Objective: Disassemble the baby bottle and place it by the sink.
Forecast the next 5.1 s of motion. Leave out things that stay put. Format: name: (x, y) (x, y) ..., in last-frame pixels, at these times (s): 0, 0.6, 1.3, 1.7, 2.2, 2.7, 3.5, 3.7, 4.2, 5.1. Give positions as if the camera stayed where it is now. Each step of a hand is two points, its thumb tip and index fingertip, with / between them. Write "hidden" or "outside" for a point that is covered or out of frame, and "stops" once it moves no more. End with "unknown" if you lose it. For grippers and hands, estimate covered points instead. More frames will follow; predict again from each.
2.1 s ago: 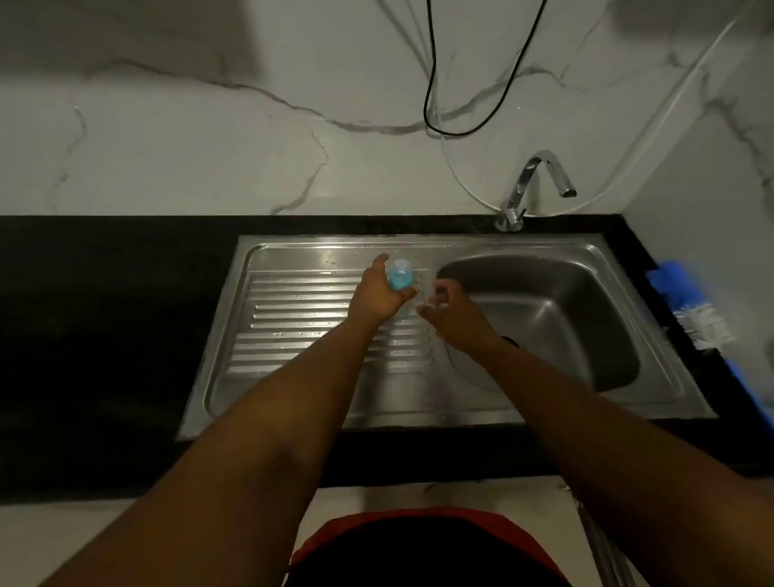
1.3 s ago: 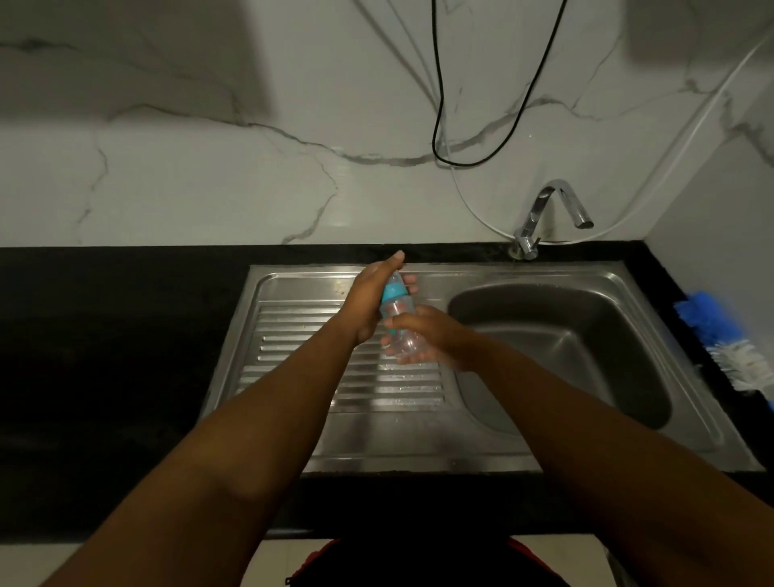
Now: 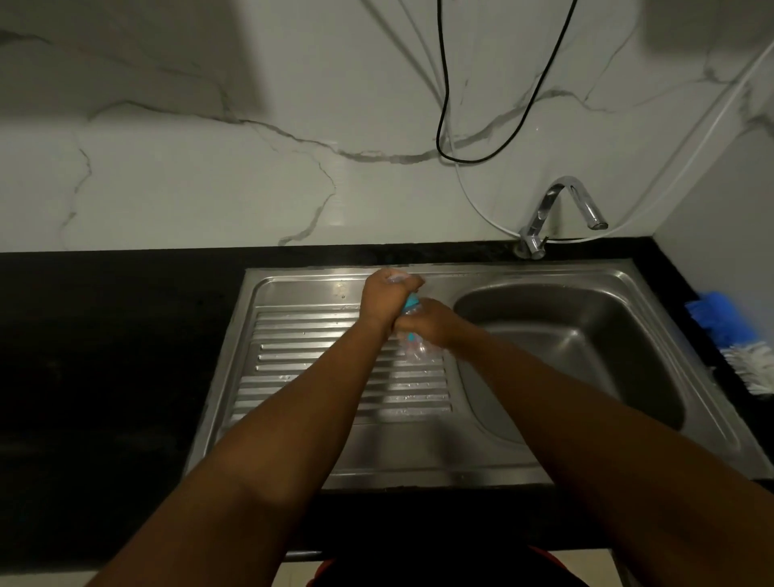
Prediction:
clear baby bottle body: (415, 338) (420, 352) (430, 345) (421, 359) (415, 348) (416, 340) (429, 317) stops
teal bottle collar with nipple: (410, 303) (404, 325) (422, 310) (415, 323) (408, 319) (405, 304) (419, 280) (423, 283) (423, 278) (428, 281)
clear bottle cap: (398, 280) (371, 289) (377, 355) stops
left hand: (421, 277)/(411, 279) (391, 283)/(380, 288) (394, 284)/(389, 285) (442, 277)/(430, 297) (412, 269)/(408, 288) (417, 253)/(410, 276) (433, 282)/(422, 271) (424, 270)/(428, 277) (414, 272)/(419, 270) (422, 275)/(429, 276)
right hand: (391, 322)/(393, 321) (396, 348)/(411, 322) (404, 330)/(419, 312) (402, 352)/(388, 341) (382, 339)/(385, 317) (386, 333)/(390, 319) (397, 305)/(412, 295) (397, 307)/(412, 289) (402, 303)/(422, 283) (403, 307)/(418, 293)

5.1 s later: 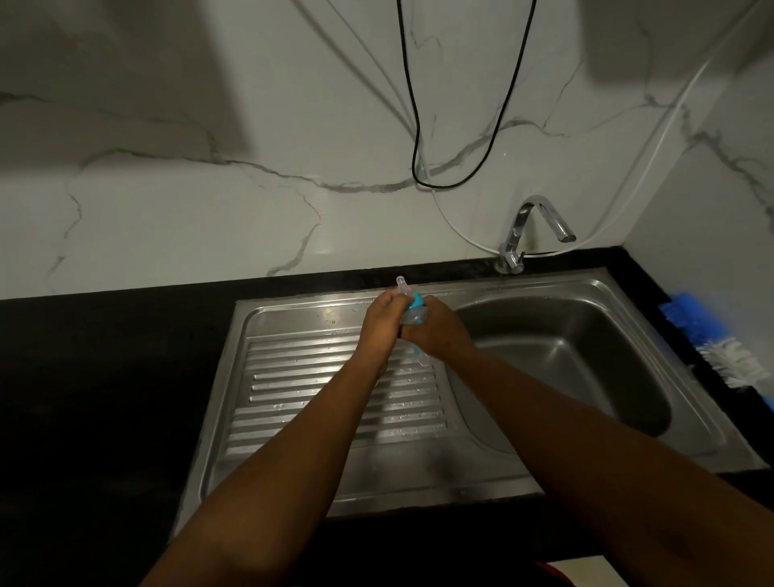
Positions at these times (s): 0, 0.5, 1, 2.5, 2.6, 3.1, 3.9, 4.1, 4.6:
clear baby bottle body: (420, 333) (429, 344) (438, 346) (429, 338) (427, 333) (432, 361) (424, 377) stops
teal bottle collar with nipple: (414, 300) (381, 294) (377, 316) (375, 333) (374, 342) (381, 376) (387, 409) stops
left hand: (407, 294)/(414, 295) (394, 294)/(366, 280) (392, 324)/(372, 305) (384, 342)/(370, 324) (382, 350)/(365, 330) (391, 386)/(382, 364) (396, 432)/(385, 390) (394, 431)/(381, 393) (416, 374)/(416, 361)
right hand: (392, 327)/(405, 312) (409, 341)/(434, 320) (429, 338)/(437, 339) (427, 327)/(441, 335) (434, 324)/(432, 340) (418, 380)/(432, 357) (413, 403)/(426, 386) (418, 405)/(429, 384) (463, 392)/(460, 384)

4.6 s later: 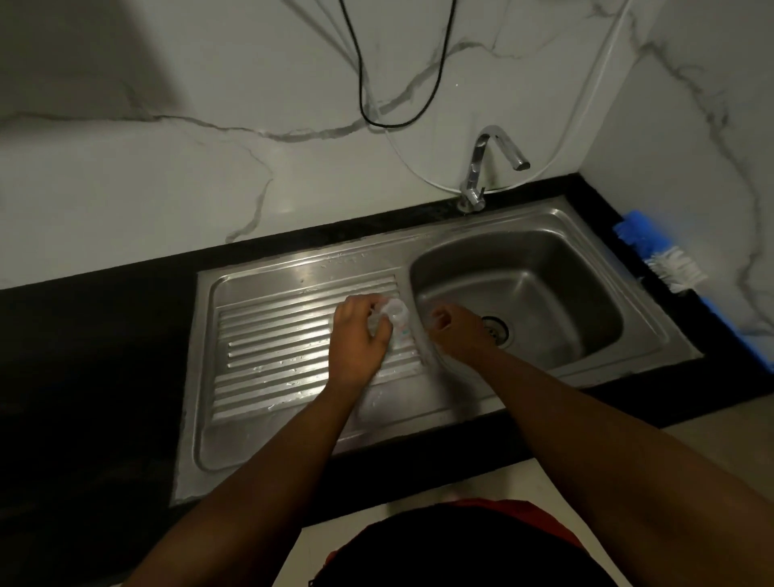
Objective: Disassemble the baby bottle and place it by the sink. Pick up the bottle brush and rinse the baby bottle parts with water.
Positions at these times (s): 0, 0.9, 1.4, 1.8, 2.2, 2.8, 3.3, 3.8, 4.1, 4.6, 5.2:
clear baby bottle body: (394, 317) (394, 317) (394, 317) (394, 317) (394, 317) (394, 317) (394, 317) (394, 317) (394, 317) (394, 317) (421, 317)
blue and white bottle brush: (680, 272) (680, 272) (683, 276) (656, 284) (573, 281) (407, 271) (300, 321) (284, 343) (277, 347) (270, 353) (270, 353)
left hand: (386, 316)/(385, 304) (567, 317)/(559, 303) (648, 314)/(638, 301) (656, 323)/(638, 314) (602, 310)/(592, 314) (436, 317)/(436, 322) (311, 362)/(315, 371) (301, 378)/(294, 393) (296, 376)/(285, 392) (370, 320)/(358, 307) (437, 311)/(416, 292)
right hand: (434, 329)/(431, 322) (612, 315)/(611, 314) (696, 301)/(704, 289) (682, 299)/(679, 305) (587, 293)/(588, 303) (413, 292)/(414, 303) (306, 349)/(303, 340) (293, 372)/(293, 355) (293, 378)/(294, 357) (384, 275)/(381, 279) (443, 305)/(440, 297)

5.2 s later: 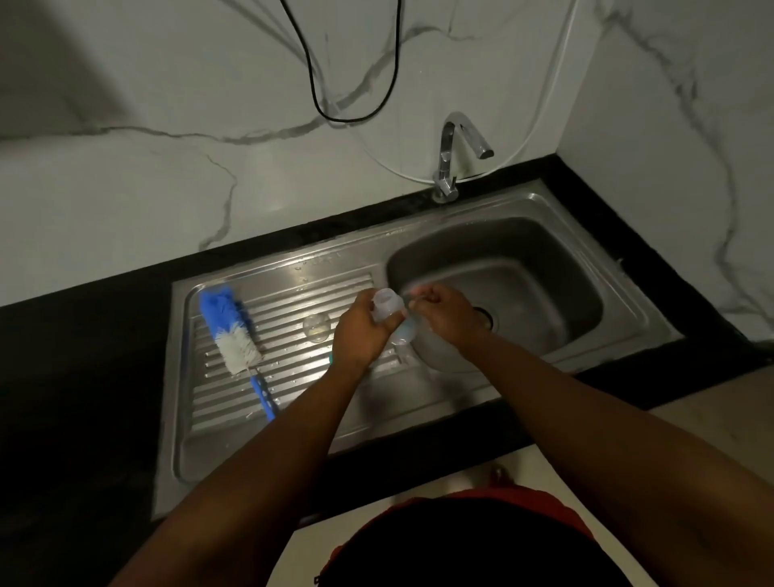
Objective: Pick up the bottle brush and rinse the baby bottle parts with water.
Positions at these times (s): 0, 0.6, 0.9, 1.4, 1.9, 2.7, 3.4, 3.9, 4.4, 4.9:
clear baby bottle body: (394, 316) (506, 258) (520, 256) (491, 232) (487, 233) (475, 235) stops
left hand: (406, 310)/(386, 292) (476, 248)/(473, 266) (488, 233)/(482, 235) (469, 175)/(466, 180) (468, 171)/(452, 165) (441, 198)/(437, 197) (459, 224)/(462, 228) (467, 237)/(474, 235) (469, 231)/(479, 229) (466, 221)/(470, 226)
right hand: (413, 303)/(411, 295) (503, 270)/(508, 261) (519, 257)/(525, 267) (489, 215)/(494, 228) (487, 214)/(491, 227) (475, 217)/(473, 228) (476, 212)/(469, 225) (466, 227)/(470, 228) (466, 235)/(472, 224) (473, 214)/(475, 232)

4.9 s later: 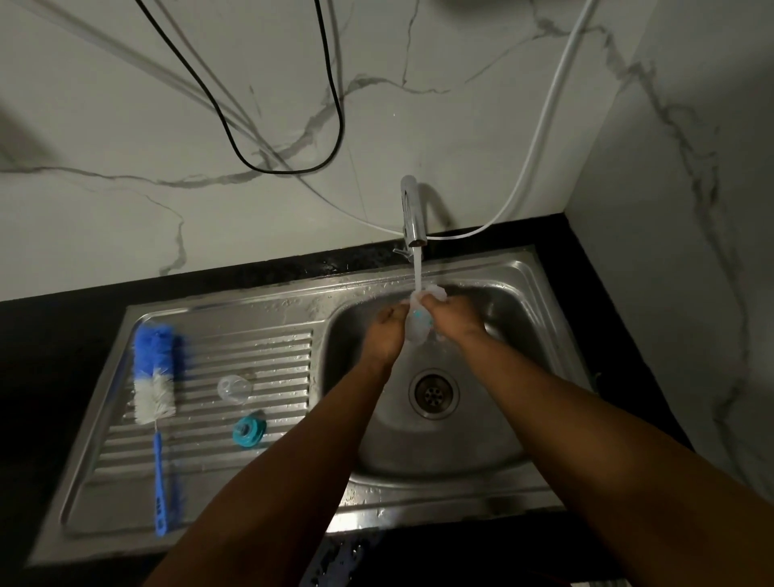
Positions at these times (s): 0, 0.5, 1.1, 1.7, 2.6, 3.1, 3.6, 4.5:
clear baby bottle body: (422, 315) (421, 311) (425, 312) (422, 315) (424, 294) (423, 296) (419, 316) (329, 338)
left hand: (404, 303)/(414, 306) (427, 313)/(413, 292) (405, 289)/(420, 311) (406, 286)/(413, 292) (407, 311)/(421, 313) (404, 312)/(416, 316) (401, 290)/(416, 295) (332, 332)/(328, 338)
right hand: (420, 292)/(425, 309) (437, 301)/(424, 324) (412, 312)/(416, 296) (426, 288)/(413, 314) (402, 300)/(423, 281) (406, 302)/(423, 285) (422, 287)/(414, 311) (363, 342)/(366, 350)

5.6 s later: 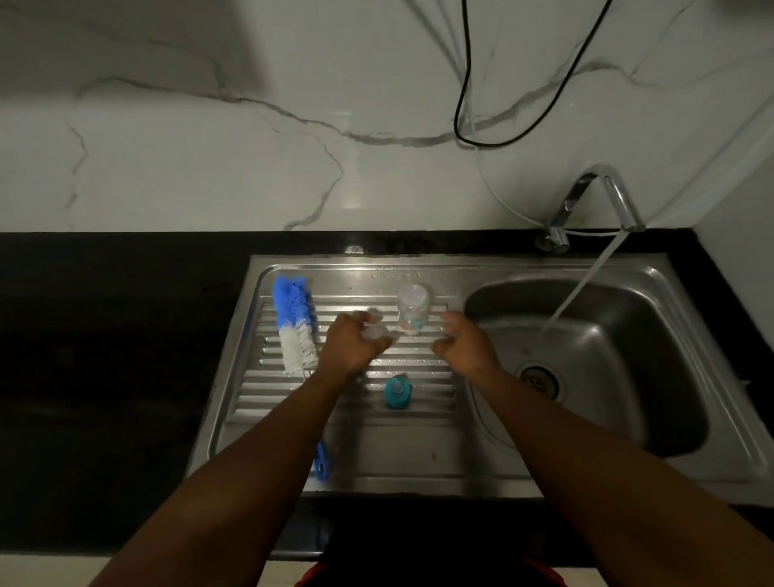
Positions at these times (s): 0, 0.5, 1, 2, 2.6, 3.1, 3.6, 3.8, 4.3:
clear bottle cap: (375, 327) (352, 315) (524, 321) (573, 292) (577, 292) (570, 293) (579, 281) (583, 290) (551, 335)
left hand: (394, 338)/(380, 329) (349, 304)/(354, 310) (521, 306)/(531, 315) (576, 285)/(574, 283) (581, 303)/(591, 307) (576, 298)/(585, 293) (584, 293)/(578, 273) (589, 298)/(576, 276) (550, 320)/(541, 302)
right hand: (435, 346)/(439, 320) (467, 343)/(466, 331) (527, 343)/(529, 313) (574, 285)/(570, 293) (571, 302)/(578, 285) (576, 284)/(573, 282) (595, 274)/(562, 291) (596, 280)/(576, 294) (549, 347)/(554, 338)

